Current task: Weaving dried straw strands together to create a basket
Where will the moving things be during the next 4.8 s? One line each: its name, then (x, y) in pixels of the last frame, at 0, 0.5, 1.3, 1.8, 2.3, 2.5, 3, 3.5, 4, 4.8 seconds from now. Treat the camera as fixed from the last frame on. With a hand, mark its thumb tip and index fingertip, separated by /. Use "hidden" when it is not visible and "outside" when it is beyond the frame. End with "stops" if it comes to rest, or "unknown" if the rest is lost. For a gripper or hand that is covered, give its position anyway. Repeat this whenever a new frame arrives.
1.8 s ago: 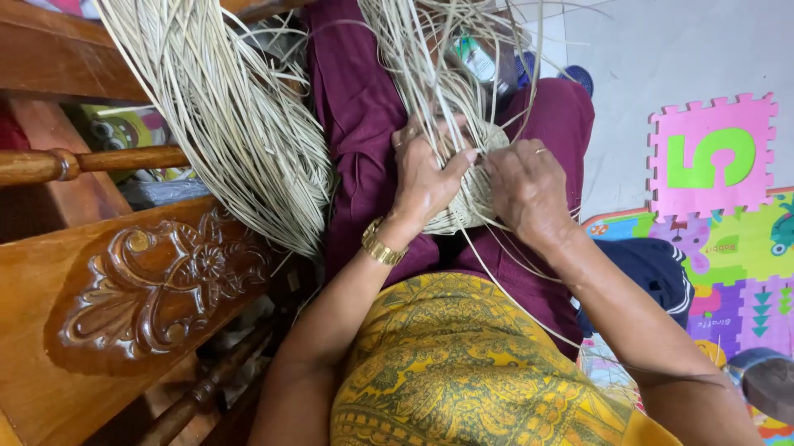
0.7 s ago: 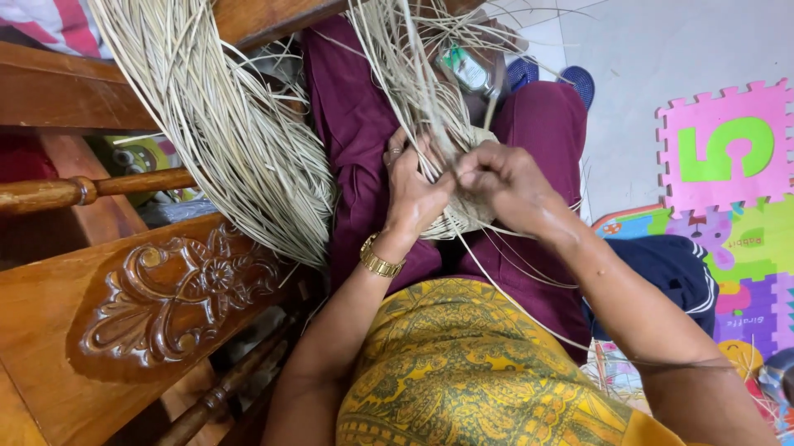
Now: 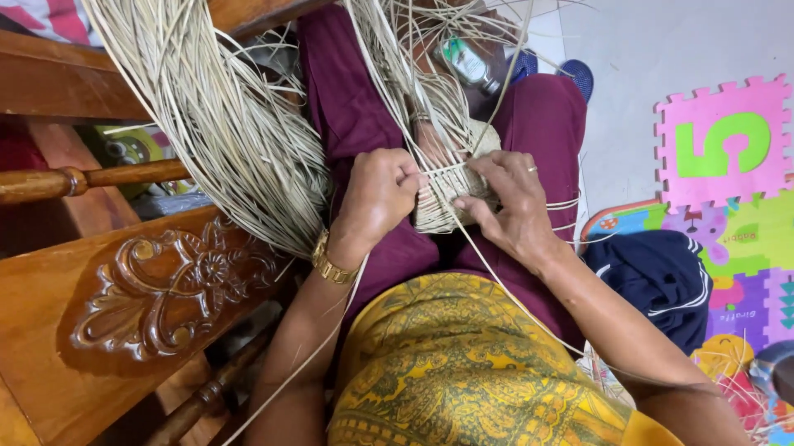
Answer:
partly woven straw basket: (453, 186) (448, 185) (446, 179) (463, 176) (464, 176) (466, 180) (469, 185) (474, 187) (477, 184) (466, 177)
left hand: (425, 179)/(423, 180) (413, 183)/(423, 188) (399, 187)/(408, 190) (391, 190)/(402, 190) (347, 167)/(360, 169) (297, 149)/(301, 139) (276, 171)/(295, 162) (287, 198)/(305, 189) (305, 232)/(321, 224) (351, 210)/(360, 199)
right hand: (454, 200)/(469, 165) (447, 196)/(460, 165) (406, 175)/(422, 166) (411, 188)/(423, 171) (412, 190)/(420, 163) (411, 189)/(418, 162) (413, 192)/(420, 165) (408, 196)/(422, 166) (409, 180)/(424, 162) (409, 193)/(415, 169)

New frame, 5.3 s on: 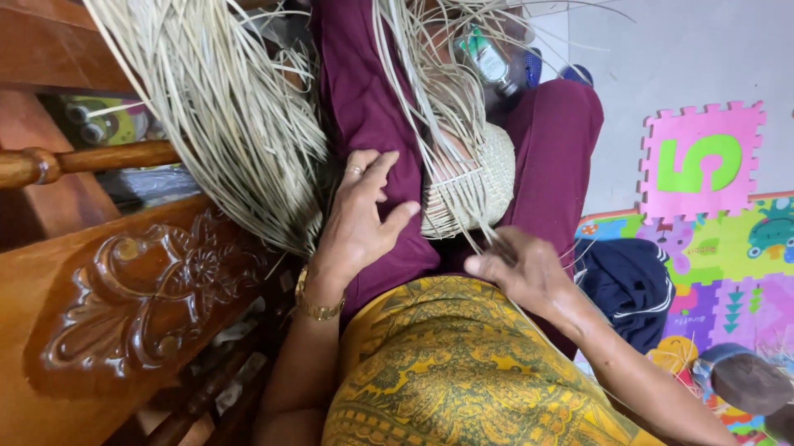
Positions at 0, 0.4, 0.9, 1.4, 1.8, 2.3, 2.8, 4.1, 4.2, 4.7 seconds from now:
partly woven straw basket: (469, 186) (463, 199) (465, 192) (472, 196) (479, 197) (461, 194) (447, 212) (447, 214) (449, 213) (456, 214)
left hand: (413, 210)/(396, 158) (484, 179)/(425, 114) (469, 189)/(453, 165) (470, 185)/(468, 168) (469, 187)/(456, 180) (462, 103)/(449, 102) (400, 181)/(416, 169) (439, 176)/(440, 169) stops
right hand: (473, 260)/(487, 256) (520, 124)/(468, 134) (472, 167)/(479, 159) (470, 169)/(473, 158) (480, 177)/(481, 168) (470, 189)/(479, 151) (448, 184)/(448, 140) (445, 195)/(450, 184) (452, 215)/(463, 209) (454, 178)/(446, 172)

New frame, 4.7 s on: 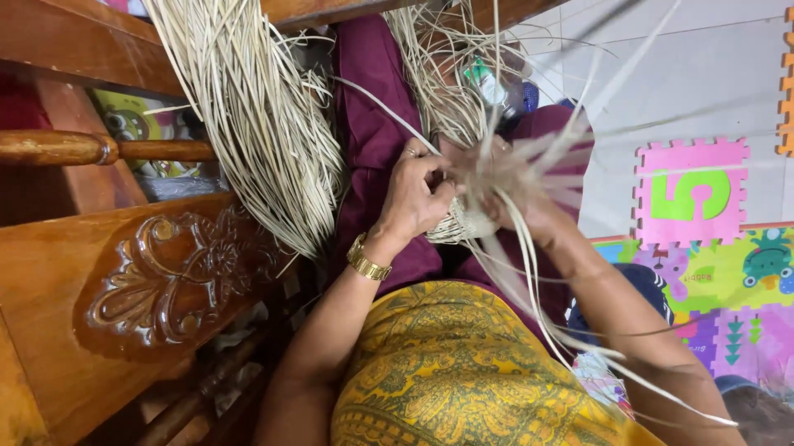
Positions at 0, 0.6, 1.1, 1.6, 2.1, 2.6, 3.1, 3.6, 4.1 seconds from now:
partly woven straw basket: (464, 213) (471, 209) (479, 209) (478, 212) (481, 206) (483, 204) (482, 205) (487, 205) (493, 184)
left hand: (450, 185)/(449, 175) (461, 182)/(454, 176) (458, 187)/(460, 176) (464, 185)/(469, 178) (466, 188)/(473, 177) (469, 179)/(473, 173) (467, 182)/(469, 178) (472, 180)/(477, 176) (476, 152)/(476, 146)
right hand: (463, 178)/(456, 174) (449, 171)/(454, 169) (472, 167)/(468, 151) (476, 169)/(466, 170) (494, 189)/(490, 196) (486, 189)/(484, 187) (497, 184)/(494, 185) (489, 168)/(484, 170) (441, 230)/(450, 218)

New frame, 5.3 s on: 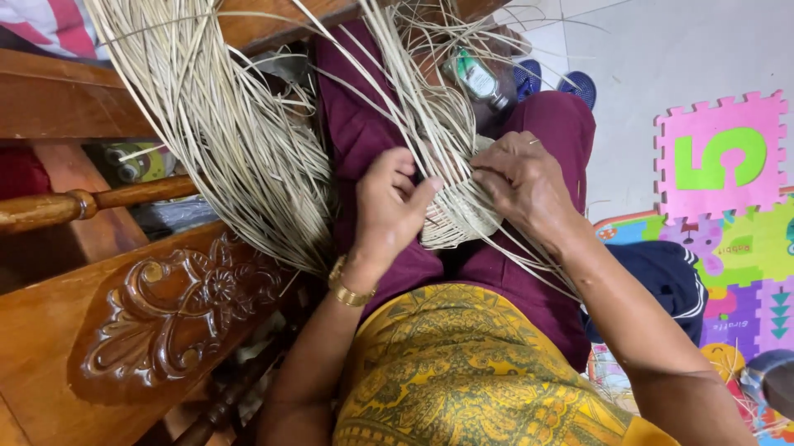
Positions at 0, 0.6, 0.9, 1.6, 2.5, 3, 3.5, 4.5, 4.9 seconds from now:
partly woven straw basket: (459, 204) (461, 206) (464, 207) (469, 206) (459, 200) (455, 198) (461, 192) (478, 206) (483, 206)
left hand: (441, 181)/(414, 157) (448, 197)/(422, 178) (459, 185)/(422, 163) (470, 180)/(433, 149) (412, 190)/(420, 197) (410, 197)/(426, 197) (401, 204)/(417, 202) (286, 185)/(291, 172) (295, 236)/(310, 226)
right hand: (480, 169)/(466, 159) (471, 181)/(469, 177) (473, 185)/(470, 179) (480, 179)/(478, 184) (444, 226)/(459, 182) (442, 222)/(453, 183) (404, 198)/(426, 167) (421, 204)/(431, 171) (424, 204)/(434, 172)

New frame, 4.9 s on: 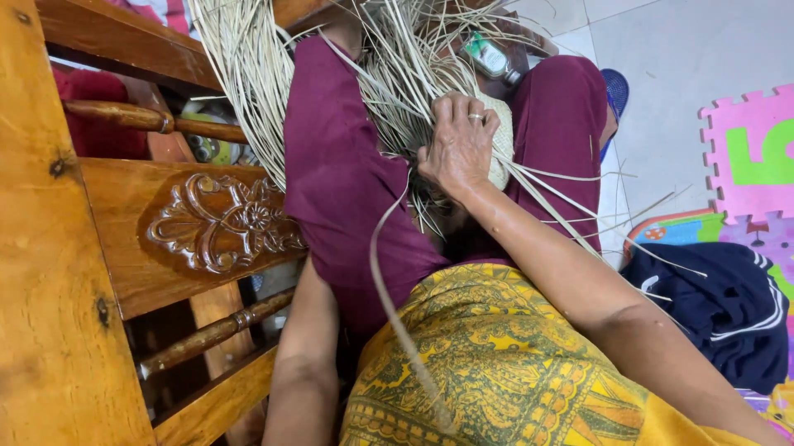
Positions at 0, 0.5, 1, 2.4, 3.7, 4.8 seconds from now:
partly woven straw basket: (484, 151) (482, 153) (477, 142) (452, 141) (444, 141) (454, 129)
left hand: (321, 184)/(334, 177) (330, 216)/(346, 209) (350, 150)/(361, 160) (402, 126)/(410, 107) (430, 136)/(421, 112) (443, 127)/(437, 122)
right hand: (431, 154)/(436, 117) (429, 152)/(436, 121) (427, 150)/(432, 113) (467, 128)/(460, 103) (436, 113)/(436, 115) (437, 62)/(459, 17)

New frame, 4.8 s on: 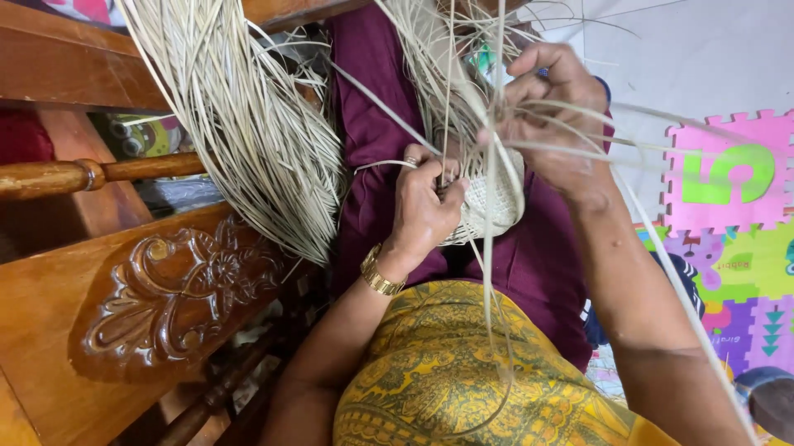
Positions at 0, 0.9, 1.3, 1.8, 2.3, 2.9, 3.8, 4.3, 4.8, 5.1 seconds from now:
partly woven straw basket: (481, 198) (478, 209) (489, 206) (492, 204) (494, 208) (492, 208) (491, 208) (498, 180) (483, 188) (487, 189)
left hand: (461, 182)/(454, 175) (458, 177)/(461, 173) (458, 179)/(468, 174) (475, 181)/(472, 176) (469, 191)/(464, 178) (470, 173)/(479, 172) (481, 172)/(479, 166) (476, 158)/(465, 145) (469, 125)/(468, 122) (472, 120)/(471, 125)
right hand: (477, 128)/(510, 74) (479, 192)/(481, 188) (481, 162)/(482, 143) (493, 159)/(497, 152) (505, 150)/(504, 159) (497, 162)/(502, 164) (507, 190)/(501, 182) (444, 212)/(446, 207) (593, 172)/(620, 166) (571, 157)/(570, 146)

